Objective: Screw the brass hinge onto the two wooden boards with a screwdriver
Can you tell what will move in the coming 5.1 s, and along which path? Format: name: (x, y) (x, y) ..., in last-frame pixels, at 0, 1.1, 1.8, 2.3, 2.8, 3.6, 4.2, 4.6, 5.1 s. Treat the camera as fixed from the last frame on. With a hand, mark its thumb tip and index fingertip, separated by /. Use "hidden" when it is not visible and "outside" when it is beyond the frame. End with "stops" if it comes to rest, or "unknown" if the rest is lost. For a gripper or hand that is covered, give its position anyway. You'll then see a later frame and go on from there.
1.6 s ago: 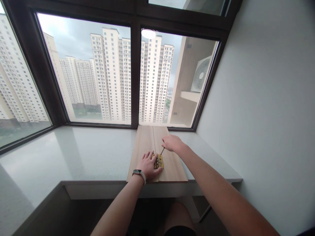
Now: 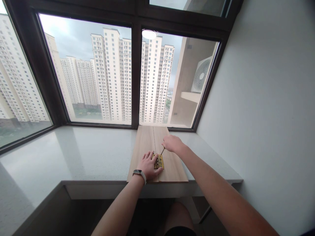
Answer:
yellow and black handled screwdriver: (164, 149) (165, 149) (165, 148) (166, 147) (166, 149) (164, 152) (162, 146) (165, 142) (168, 145)
right hand: (163, 144)/(165, 143) (164, 146)/(166, 144) (164, 142)/(166, 142) (167, 148)/(164, 142) (169, 147)/(167, 146) (161, 151)/(165, 156) (160, 149)/(161, 149) (166, 146)/(165, 144) (170, 143)/(173, 141)

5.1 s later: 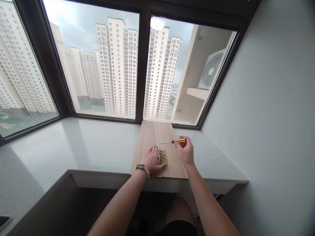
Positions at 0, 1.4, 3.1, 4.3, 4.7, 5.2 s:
yellow and black handled screwdriver: (173, 142) (159, 143) stops
right hand: (175, 139)/(179, 138) (162, 130)/(161, 138) (154, 141)/(159, 139) (156, 144)/(159, 141) (159, 145)/(158, 142) (155, 143)/(158, 139)

